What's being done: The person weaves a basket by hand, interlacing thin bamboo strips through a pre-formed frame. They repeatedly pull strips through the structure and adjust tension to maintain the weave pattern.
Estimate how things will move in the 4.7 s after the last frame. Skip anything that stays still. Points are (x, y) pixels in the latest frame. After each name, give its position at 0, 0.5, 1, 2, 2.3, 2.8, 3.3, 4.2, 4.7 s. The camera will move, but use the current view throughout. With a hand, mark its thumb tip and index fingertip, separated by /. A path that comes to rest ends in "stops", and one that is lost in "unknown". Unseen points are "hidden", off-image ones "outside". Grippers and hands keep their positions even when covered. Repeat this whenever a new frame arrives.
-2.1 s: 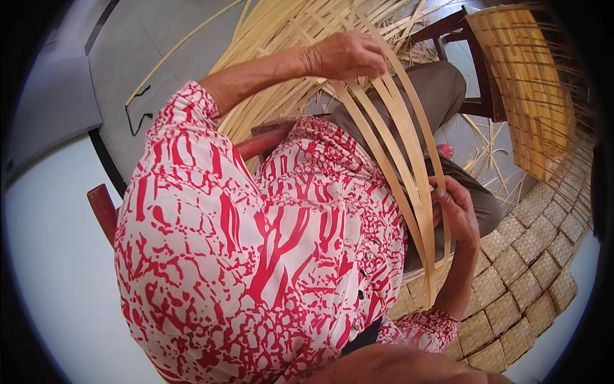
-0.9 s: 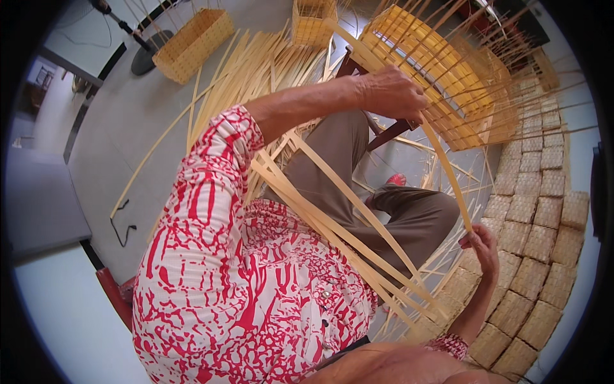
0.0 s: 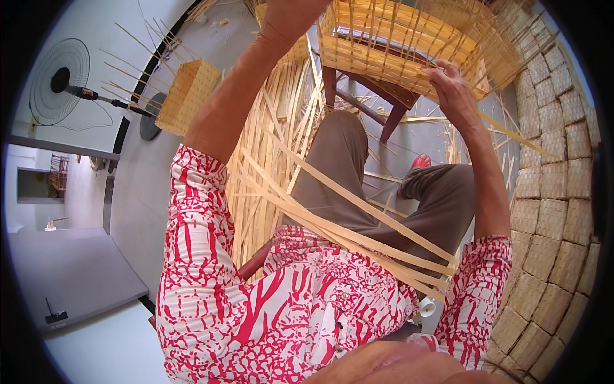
unfinished woven bamboo basket: (403, 43) (400, 44) (400, 40) (411, 51) (390, 30) (380, 27) (380, 27) (389, 30) (396, 41)
single long bamboo strip: (408, 65) (395, 45) (398, 39) (405, 45) (427, 55) (456, 64) (449, 57) (415, 51) (421, 50)
left hand: outside outside outside (500, 74)/(493, 69) (464, 55)/(462, 54) (449, 57)/(456, 62) (440, 51)/(446, 55) outside outside
right hand: (434, 80)/(429, 71) (422, 68)/(418, 65) (414, 64)/(412, 60) (409, 58)/(406, 54) (422, 66)/(418, 58) (549, 242)/(548, 232) (527, 103)/(515, 90) (491, 84)/(488, 87) (490, 99)/(489, 104)

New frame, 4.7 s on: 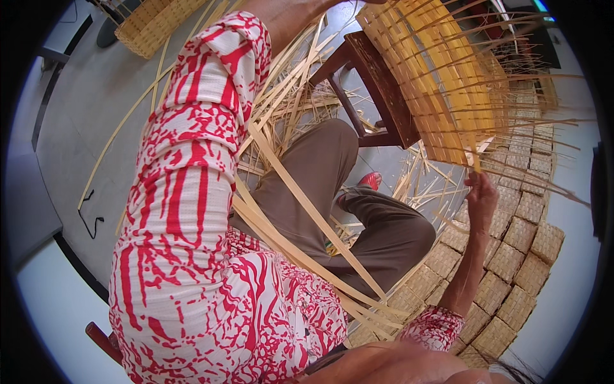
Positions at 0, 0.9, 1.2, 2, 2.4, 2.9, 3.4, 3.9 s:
unfinished woven bamboo basket: (434, 82) (450, 101) (451, 91) (444, 107) (446, 117) (430, 129) (414, 143) (423, 101)
single long bamboo strip: (451, 106) (460, 133) (458, 126) (455, 130) (448, 135) (438, 138) (425, 153) (419, 118)
left hand: outside (429, 47)/(428, 48) (417, 57)/(431, 54) (397, 37)/(424, 24) (445, 137)/(455, 128) (434, 132)/(436, 125) (420, 152)/(433, 143) (407, 124)/(423, 117)
right hand: (474, 174)/(470, 175) (474, 177)/(472, 173) (470, 176)/(468, 169) (461, 161)/(462, 159) (440, 143)/(440, 136) (440, 143)/(443, 138) (429, 157)/(440, 164) (426, 128)/(435, 126)

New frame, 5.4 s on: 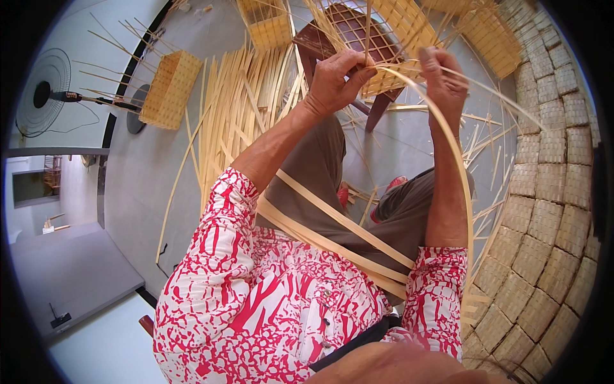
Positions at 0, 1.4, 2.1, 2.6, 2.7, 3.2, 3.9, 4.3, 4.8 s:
unfinished woven bamboo basket: (372, 43) (382, 50) (365, 57) (363, 48) (360, 49) (376, 63) (388, 77) (376, 88) (377, 99)
single long bamboo strip: (408, 77) (411, 74) (373, 59) (378, 63) (375, 65) (385, 63) (402, 73) (381, 94) (378, 103)
left hand: (373, 71)/(369, 65) (361, 73)/(358, 66) (316, 61)/(314, 58) (325, 61)/(296, 34) (324, 48)/(297, 30) (318, 28)/(309, 19) (394, 68)/(391, 65) (375, 93)/(375, 90) (373, 107)/(378, 93)
right hand: (423, 53)/(420, 56) (475, 116)/(463, 98) (429, 67)/(429, 63) (423, 77)/(423, 79) (417, 80)/(416, 82) (415, 81)/(415, 85) (407, 74)/(412, 76) (385, 89)/(401, 93) (383, 98)/(402, 97)

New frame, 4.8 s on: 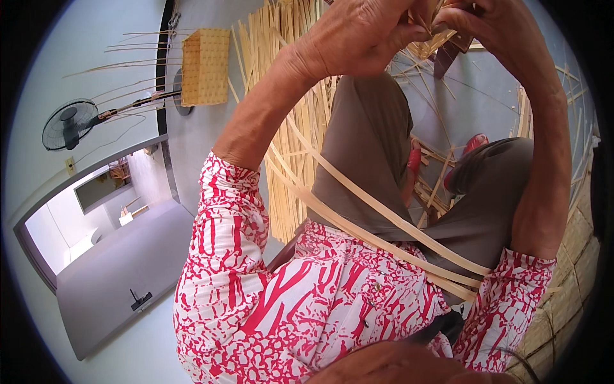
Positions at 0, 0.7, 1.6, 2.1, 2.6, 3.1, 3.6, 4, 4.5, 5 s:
unfinished woven bamboo basket: (427, 21) outside outside outside outside outside outside outside outside outside
single long bamboo strip: (430, 27) outside outside outside outside outside outside outside outside hidden
left hand: (425, 33)/(425, 11) outside outside outside outside outside outside outside outside outside
right hand: (436, 19)/(463, 18) outside outside unknown

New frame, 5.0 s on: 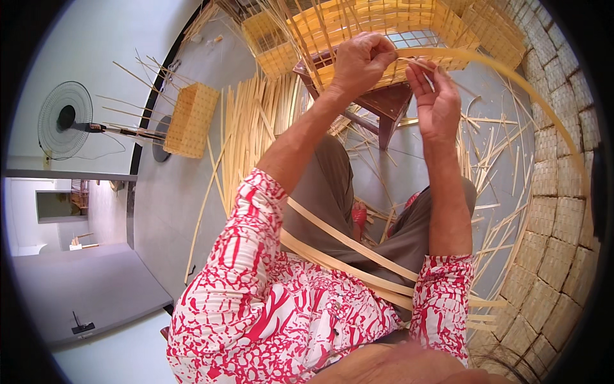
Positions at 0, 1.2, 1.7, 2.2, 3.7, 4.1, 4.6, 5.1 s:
unfinished woven bamboo basket: (379, 38) (358, 66) (358, 65) (359, 69) (353, 62) stops
single long bamboo strip: (427, 53) (429, 94) (401, 89) (416, 79) (430, 94) (441, 116) (447, 101) (452, 81)
left hand: (395, 58)/(393, 50) (395, 86)/(395, 80) (394, 86)/(390, 79) (394, 76)/(392, 71) (420, 94)/(421, 88) (426, 100)/(424, 94) (421, 89)/(419, 82) (425, 72)/(422, 68)
right hand: (437, 64)/(429, 61) (464, 101)/(460, 95) (399, 92)/(397, 64) (430, 100)/(421, 93) (424, 76)/(423, 56) (419, 81)/(424, 71) (426, 81)/(427, 56) (455, 76)/(451, 71)

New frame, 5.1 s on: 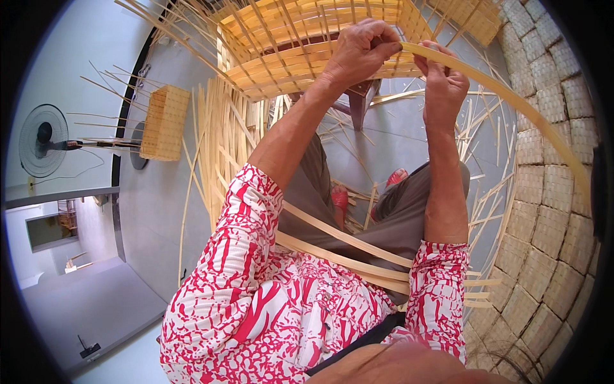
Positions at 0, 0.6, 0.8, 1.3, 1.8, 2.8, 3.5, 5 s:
unfinished woven bamboo basket: (321, 46) (312, 44) (294, 41) (292, 43) (293, 45) (293, 48) (324, 73) (310, 48)
single long bamboo strip: (427, 53) (417, 44) (399, 54) (417, 69) (415, 75) (415, 58) (363, 85) (342, 55)
left hand: (397, 46)/(394, 42) (354, 42)/(353, 27) (327, 60)/(321, 45) (389, 59)/(389, 52) (392, 59)/(392, 51) (386, 56)/(391, 50) (348, 93)/(349, 90) (303, 81)/(301, 80)
right hand: (430, 47)/(425, 42) (451, 74)/(444, 69) (440, 64)/(431, 61) (442, 68)/(437, 61) (411, 49)/(411, 48) (415, 60)/(422, 46) (371, 84)/(378, 75) (370, 59)/(359, 59)

